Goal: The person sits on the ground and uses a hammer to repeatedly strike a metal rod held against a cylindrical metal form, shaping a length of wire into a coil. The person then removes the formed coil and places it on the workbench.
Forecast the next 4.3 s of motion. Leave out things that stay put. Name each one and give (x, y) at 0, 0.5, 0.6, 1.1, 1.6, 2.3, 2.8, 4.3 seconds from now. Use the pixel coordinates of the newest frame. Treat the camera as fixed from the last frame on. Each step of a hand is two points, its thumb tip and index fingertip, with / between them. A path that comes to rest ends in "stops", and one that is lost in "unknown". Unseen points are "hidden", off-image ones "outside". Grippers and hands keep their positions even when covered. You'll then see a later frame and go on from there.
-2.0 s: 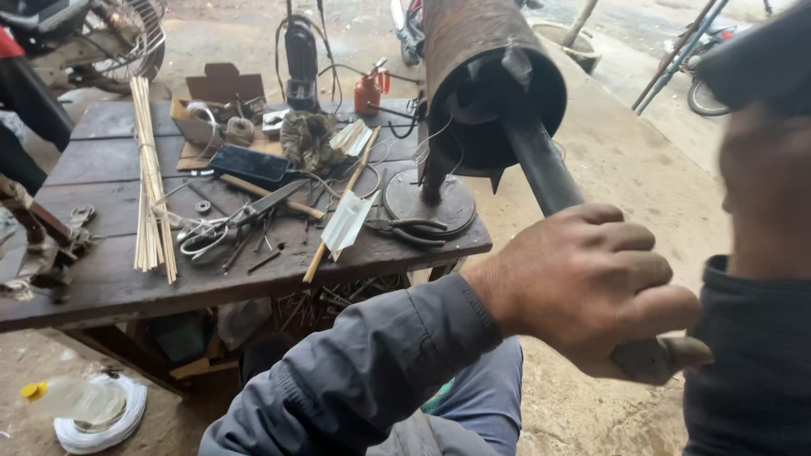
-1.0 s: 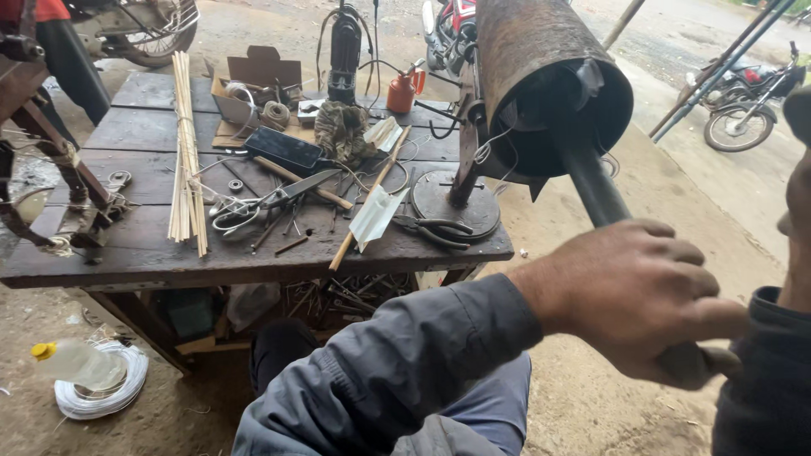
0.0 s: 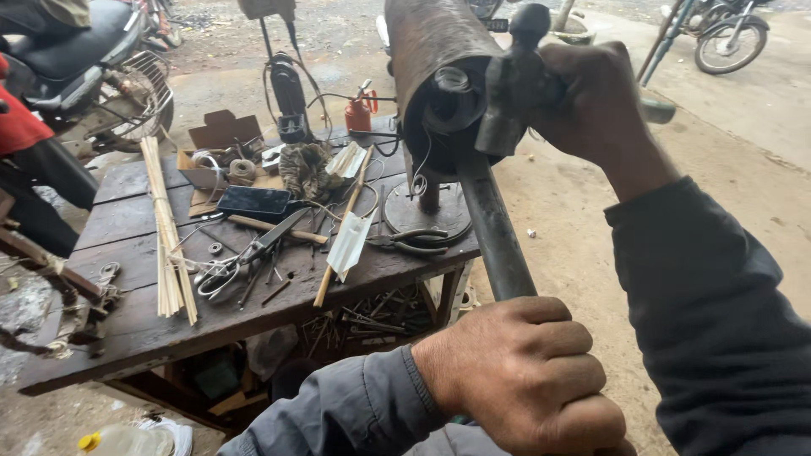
ball-peen hammer: (545, 89) (673, 124) (594, 85) (578, 135) (524, 115) (587, 58) (688, 1) (597, 101)
thick dark grey rod: (503, 260) (479, 207) (473, 200) (517, 277) (480, 286) (471, 208) (455, 188) (453, 206)
left hand: (616, 436)/(570, 408) (591, 348)/(534, 307) (582, 346)/(524, 308) (625, 448)/(589, 417) (552, 449)/(552, 429) (580, 354)/(516, 309) (571, 328)/(517, 282) (563, 343)/(503, 307)
right hand: (505, 96)/(536, 91) (648, 30)/(661, 26) (574, 102)/(585, 98) (513, 139)/(560, 88) (498, 119)/(507, 99) (576, 70)/(580, 64) (632, 32)/(641, 36) (535, 77)/(540, 74)

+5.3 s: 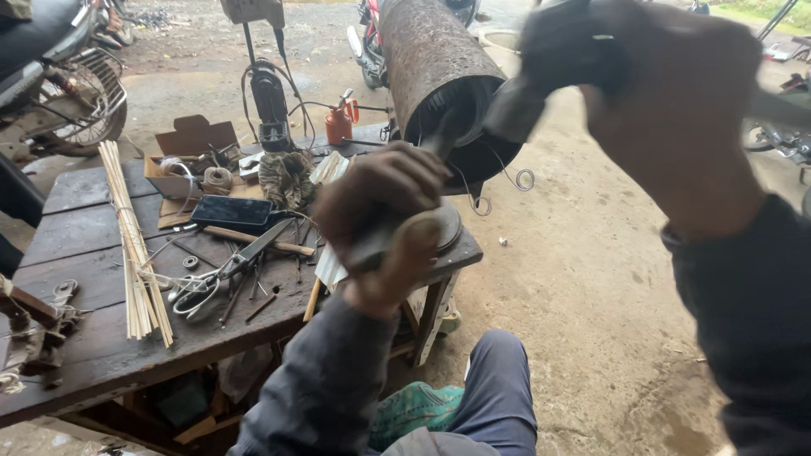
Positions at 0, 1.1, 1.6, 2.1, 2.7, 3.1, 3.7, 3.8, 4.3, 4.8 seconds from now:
ball-peen hammer: (621, 70) (428, 228) stops
thick dark grey rod: (424, 158) (314, 407) (339, 354) (344, 368) (345, 374) (312, 379) (311, 363) (305, 344) (311, 233) (315, 229)
rusty metal cylinder with wire coils: (446, 86) (446, 86) (430, 97) (479, 107) (479, 112) (469, 128) stops
left hand: (446, 217)/(435, 216) (337, 371)/(333, 379) (367, 350)/(360, 357) (377, 371)/(368, 367) (376, 376)/(369, 371) (337, 378)/(333, 377) (326, 390)/(316, 375) (317, 375)/(304, 358) (308, 258)/(295, 233) (356, 265)/(336, 243)
right hand: (584, 55)/(590, 33) (405, 228)/(413, 219) (421, 197)/(448, 163) (482, 196)/(499, 181) (483, 189)/(499, 176) (458, 226)/(470, 206) (485, 348)/(492, 340) stops

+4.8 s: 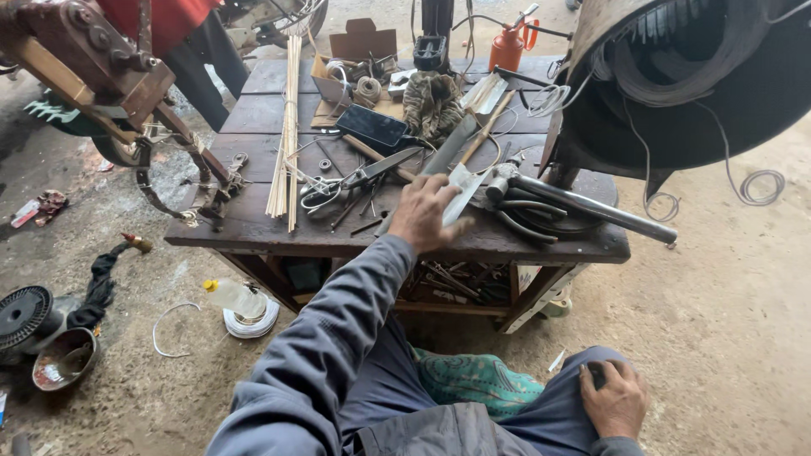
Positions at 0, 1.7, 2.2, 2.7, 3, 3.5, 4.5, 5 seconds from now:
thick dark grey rod: (433, 168) (429, 217) stops
rusty metal cylinder with wire coils: (691, 70) hidden (645, 82) (632, 63) (639, 59) (661, 48) (683, 27) (680, 36)

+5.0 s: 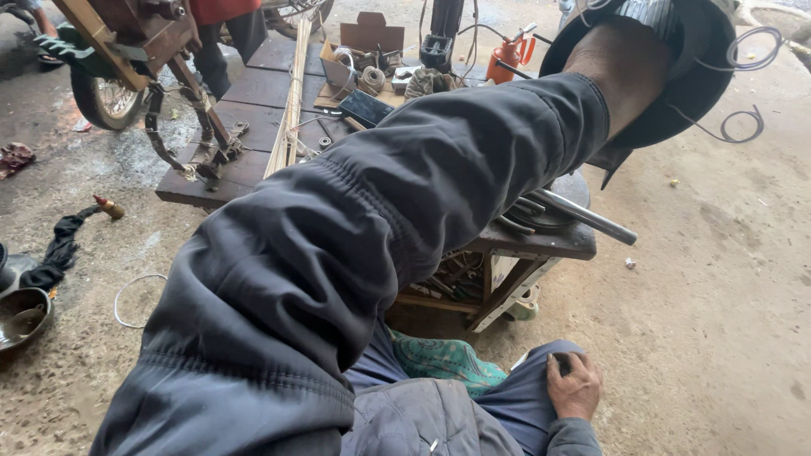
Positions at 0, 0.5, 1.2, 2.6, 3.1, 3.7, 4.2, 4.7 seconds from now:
rusty metal cylinder with wire coils: (653, 57) (649, 70) (633, 50) (651, 81) (645, 73) (638, 64) (633, 79) (633, 79)
left hand: (645, 55)/(646, 58) (634, 68)/(637, 68) (584, 152)/(573, 145) (702, 57)/(711, 39) unknown

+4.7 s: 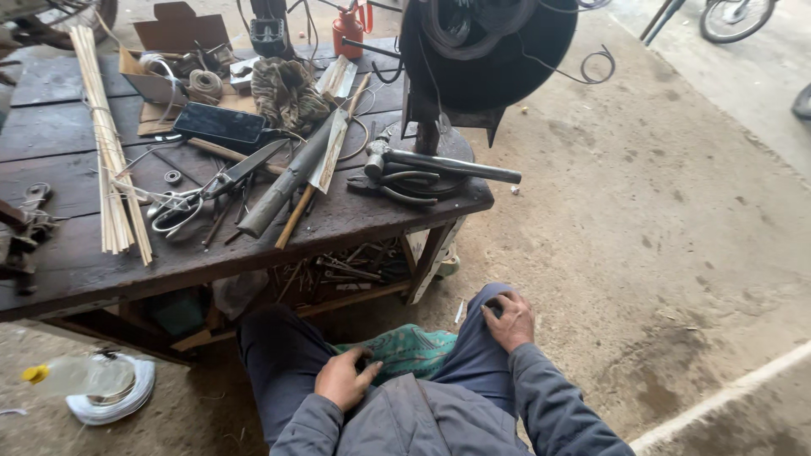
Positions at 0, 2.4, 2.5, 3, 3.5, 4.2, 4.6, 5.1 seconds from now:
rusty metal cylinder with wire coils: (488, 38) (448, 75) (447, 64) (440, 16) (524, 44) (394, 5) (414, 9) (453, 23)
left hand: (380, 364)/(369, 354) (348, 369)/(346, 355) (351, 367)/(347, 355) (367, 369)/(360, 357) (368, 366)/(361, 357) (375, 356)/(364, 346) (365, 355)/(357, 348) (351, 232)/(350, 217)
right hand: (479, 301)/(485, 296) (509, 84)/(514, 66) (500, 86)/(505, 65) (469, 74)/(487, 47) (533, 103)/(578, 80) (623, 60)/(610, 60) (472, 84)/(476, 92) (488, 90)/(494, 88)

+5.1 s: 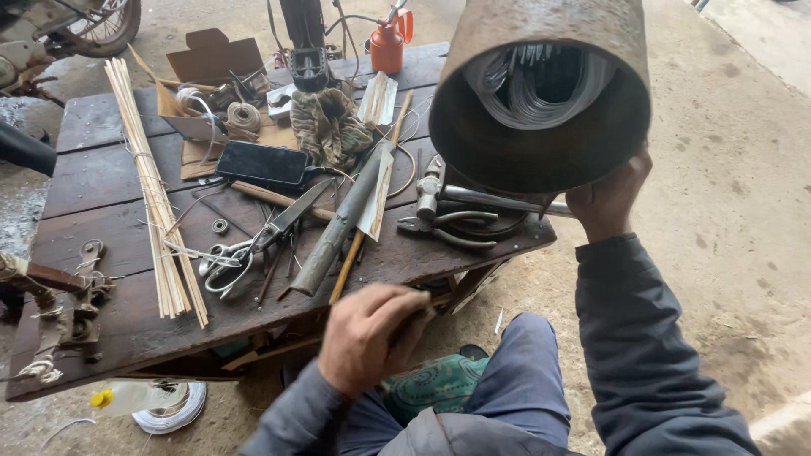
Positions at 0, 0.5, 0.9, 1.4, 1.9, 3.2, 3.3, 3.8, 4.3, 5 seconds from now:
rusty metal cylinder with wire coils: (542, 82) (543, 68) (522, 64) (502, 63) (493, 31) (656, 79) (638, 85) (607, 57) (592, 63) (592, 63)
folded white plastic sheet: (376, 194) (376, 194) (376, 194) (376, 194) (376, 194) (376, 194) (383, 191) (382, 171) (455, 300) (475, 326)
left hand: (424, 317)/(422, 300) (531, 162)/(506, 149) (496, 164)/(481, 161) (469, 124)/(461, 118) (581, 191)/(578, 138) (375, 184)/(364, 167) (376, 227)/(366, 215) (376, 209)/(369, 206) (407, 330)/(404, 322) (434, 350)/(433, 337)
right hand: (573, 146)/(576, 138) (579, 139)/(586, 126) (579, 139)/(579, 132) (579, 137)/(583, 153) (559, 146)/(567, 166) (600, 212)/(658, 163) (602, 218)/(657, 171) (557, 243)/(596, 194) (484, 321)/(481, 265) (504, 328)/(499, 312)

